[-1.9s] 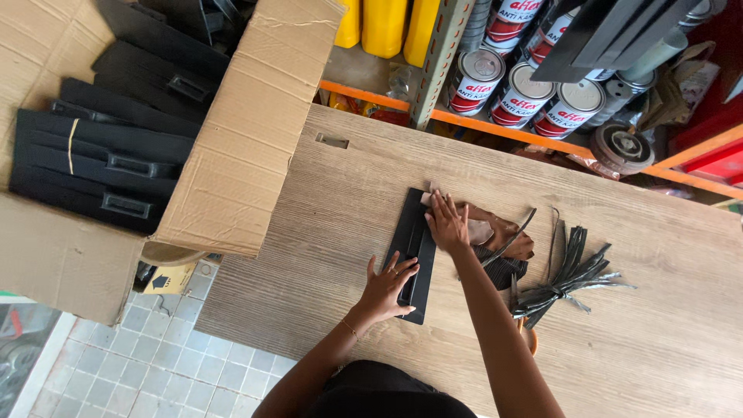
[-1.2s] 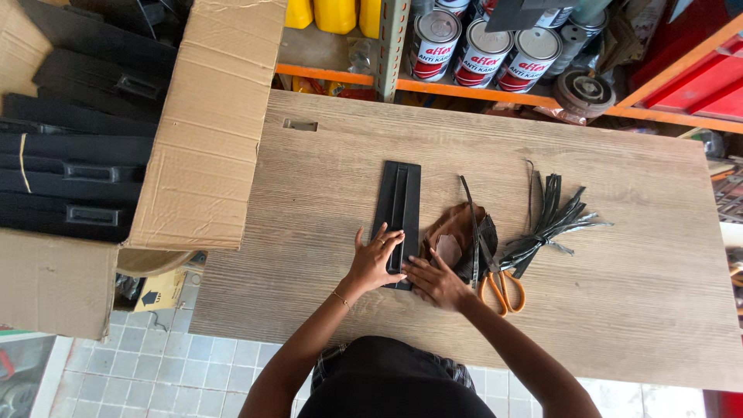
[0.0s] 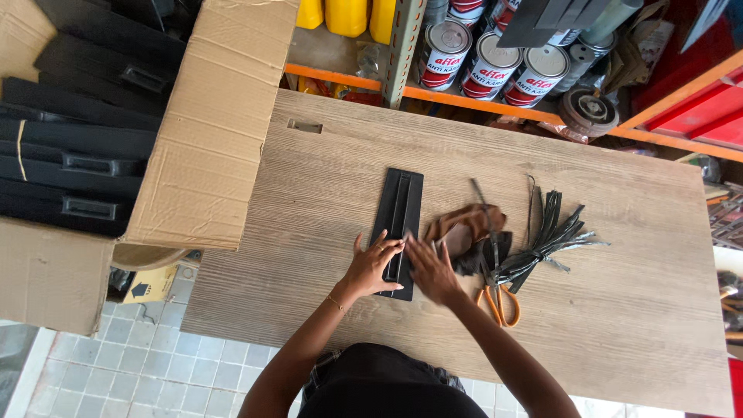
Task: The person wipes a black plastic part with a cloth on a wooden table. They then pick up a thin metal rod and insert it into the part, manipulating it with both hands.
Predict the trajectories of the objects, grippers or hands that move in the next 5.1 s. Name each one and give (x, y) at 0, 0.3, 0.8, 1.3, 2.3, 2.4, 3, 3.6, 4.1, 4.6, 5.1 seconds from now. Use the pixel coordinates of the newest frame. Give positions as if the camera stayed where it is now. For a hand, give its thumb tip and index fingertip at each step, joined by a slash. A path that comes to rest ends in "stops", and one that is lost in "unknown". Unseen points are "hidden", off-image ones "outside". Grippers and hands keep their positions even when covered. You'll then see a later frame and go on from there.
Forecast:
black plastic trowel plate: (396, 233) (396, 233) (398, 232) (396, 222) (395, 219) (396, 219) (396, 226) (394, 252) (405, 255) stops
brown and black cloth: (470, 236) (480, 218) (476, 223) (467, 241) (451, 248) (456, 246) (476, 213) (496, 200) (453, 216) (481, 209) (490, 211)
left hand: (397, 289)/(402, 250) (396, 290)/(402, 251) (399, 289)/(401, 249) (408, 275)/(402, 233) (405, 269)/(404, 229) (404, 269)/(404, 229) (398, 277)/(403, 240) (351, 286)/(385, 263) (401, 258)/(376, 218) stops
right hand: (410, 272)/(403, 245) (416, 209)/(410, 185) (415, 238)/(407, 215) (429, 290)/(418, 267) (403, 309)/(392, 289) (413, 303)/(401, 283) (415, 240)/(406, 221) (441, 206)/(436, 184) (401, 257)/(394, 240) (422, 249)/(426, 232) (436, 250)/(442, 234)

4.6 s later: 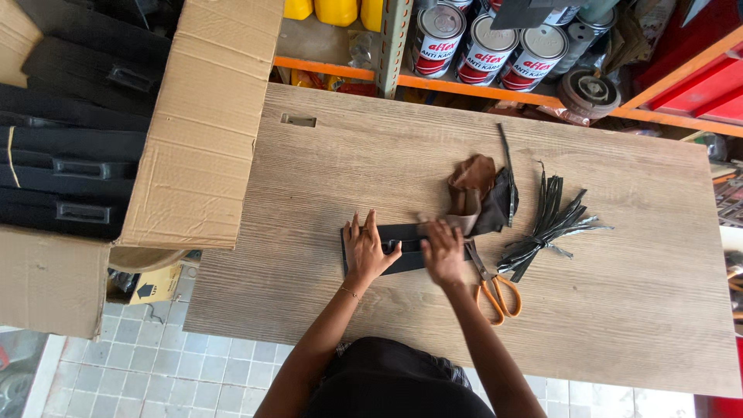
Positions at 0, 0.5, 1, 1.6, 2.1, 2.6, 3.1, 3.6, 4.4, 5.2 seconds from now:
black plastic trowel plate: (402, 248) (401, 250) (398, 253) (380, 245) (380, 240) (377, 239) (377, 242) (375, 251) (378, 250) (381, 246)
brown and black cloth: (481, 197) (490, 199) (482, 208) (465, 224) (467, 220) (476, 202) (459, 203) (474, 197) (462, 204) (450, 228)
left hand: (400, 248)/(373, 210) (397, 249)/(374, 211) (390, 251)/(385, 214) (376, 231)/(357, 189) (388, 224)/(377, 176) (384, 223)/(378, 178) (385, 224)/(379, 182) stops
right hand: (422, 240)/(425, 223) (436, 240)/(442, 224) (428, 250)/(420, 235) (423, 287)/(409, 272) (404, 273)/(397, 248) (406, 208)/(398, 182) (396, 256)/(384, 229) (401, 211)/(397, 183) (396, 240)/(388, 218) (403, 298)/(389, 277)

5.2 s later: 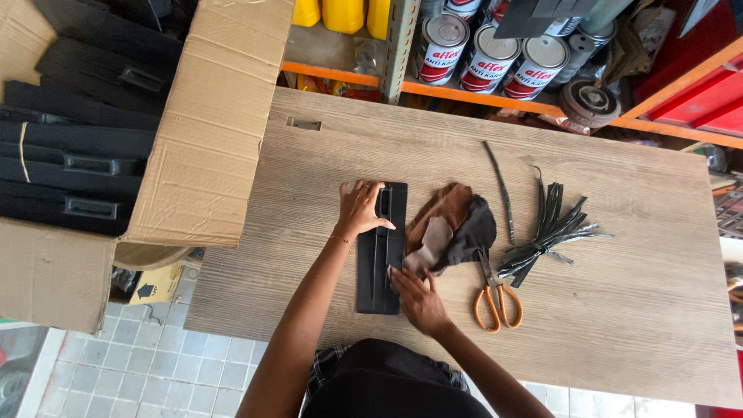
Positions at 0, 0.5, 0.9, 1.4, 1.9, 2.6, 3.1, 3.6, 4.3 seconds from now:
black plastic trowel plate: (382, 247) (387, 244) (387, 239) (374, 246) (390, 250) (393, 245) (391, 237) (389, 222) (418, 233)
brown and black cloth: (450, 230) (457, 225) (472, 203) (468, 206) (476, 184) (430, 210) (426, 191) (456, 238) (491, 252)
left hand: (390, 228)/(383, 187) (387, 224)/(365, 194) (358, 255)/(339, 231) (355, 254)/(346, 239) (347, 294)/(378, 251) (384, 293)/(387, 252) (378, 291)/(386, 249) (393, 279)/(392, 238) (510, 255)/(525, 233)
right hand: (402, 299)/(390, 277) (397, 293)/(405, 260) (403, 256)/(408, 227) (398, 273)/(409, 243) (437, 229)/(437, 218) (396, 273)/(389, 262) (418, 245)/(411, 237) (426, 293)/(430, 293) (517, 245)/(516, 253)

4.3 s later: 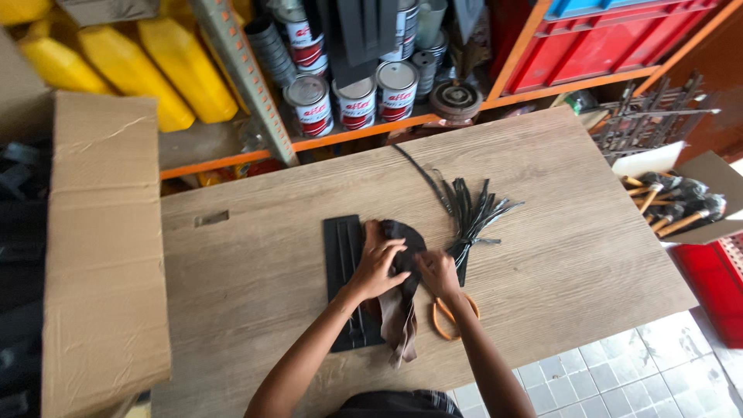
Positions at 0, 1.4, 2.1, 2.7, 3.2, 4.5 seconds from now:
brown and black cloth: (394, 279) (385, 286) stops
thin black tie strip: (420, 172) (393, 207) (332, 246) (364, 240) (366, 249) (359, 272)
left hand: (406, 273)/(405, 249) (416, 255)/(413, 230) (365, 300)/(362, 300) (357, 325)/(353, 318) (351, 331)/(349, 331) (345, 326)/(342, 320)
right hand: (415, 257)/(419, 263) (421, 234)/(422, 238) (361, 319)/(372, 301) (351, 310)/(355, 305) (346, 326)/(349, 325) (344, 328)/(347, 329)

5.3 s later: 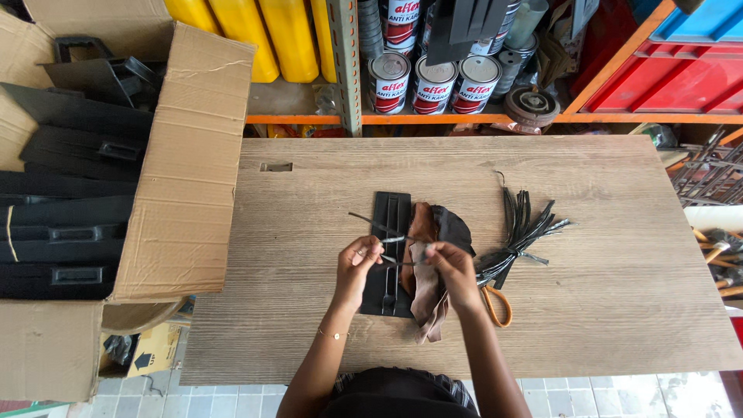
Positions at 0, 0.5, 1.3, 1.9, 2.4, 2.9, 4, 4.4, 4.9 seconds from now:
black plastic trowel plate: (389, 254) (389, 254) (389, 254) (387, 248) (382, 242) stops
thin black tie strip: (392, 237) (382, 234) (373, 215) (416, 259) (393, 275) (402, 279) (381, 275) (377, 269) (381, 262)
split-off black tie strip: (416, 262) (472, 259) stops
left hand: (379, 243)/(380, 242) (345, 234)/(347, 233) (390, 252)/(389, 249) (396, 301)/(392, 258) (395, 291)/(391, 251) (392, 292)/(390, 252) (373, 281)/(369, 262) (361, 266)/(356, 266) (377, 262)/(371, 256)
right hand: (427, 249)/(427, 248) (486, 245)/(488, 247) (383, 234)/(384, 224) (443, 272)/(442, 269) (405, 274)/(400, 270) (428, 269)/(426, 266) (393, 274)/(390, 270) (402, 271)/(398, 267) (399, 265)/(386, 264)

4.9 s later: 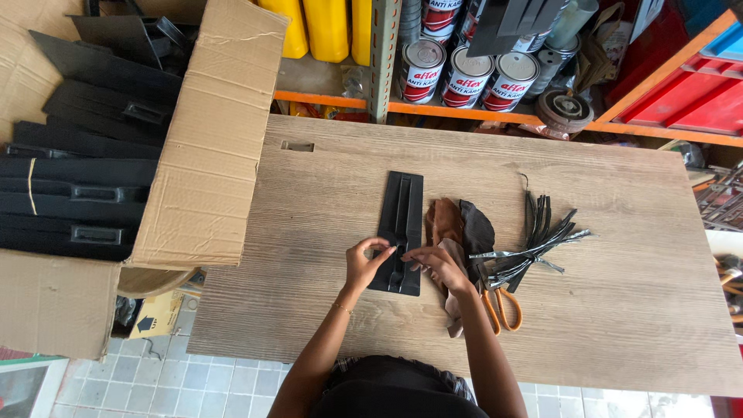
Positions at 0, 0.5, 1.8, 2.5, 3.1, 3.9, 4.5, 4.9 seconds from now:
left hand: (395, 250)/(389, 244) (398, 247)/(395, 243) (397, 247)/(390, 230) (405, 237)/(378, 207) (404, 242)/(394, 213) (404, 239)/(400, 228) (398, 246)/(391, 218) (408, 246)/(388, 200)
right hand: (417, 255)/(403, 253) (401, 247)/(402, 242) (397, 242)/(399, 239) (397, 246)/(399, 240) (396, 249)/(398, 245) (398, 246)/(405, 244) (395, 245)/(395, 239) (402, 236)/(406, 236)

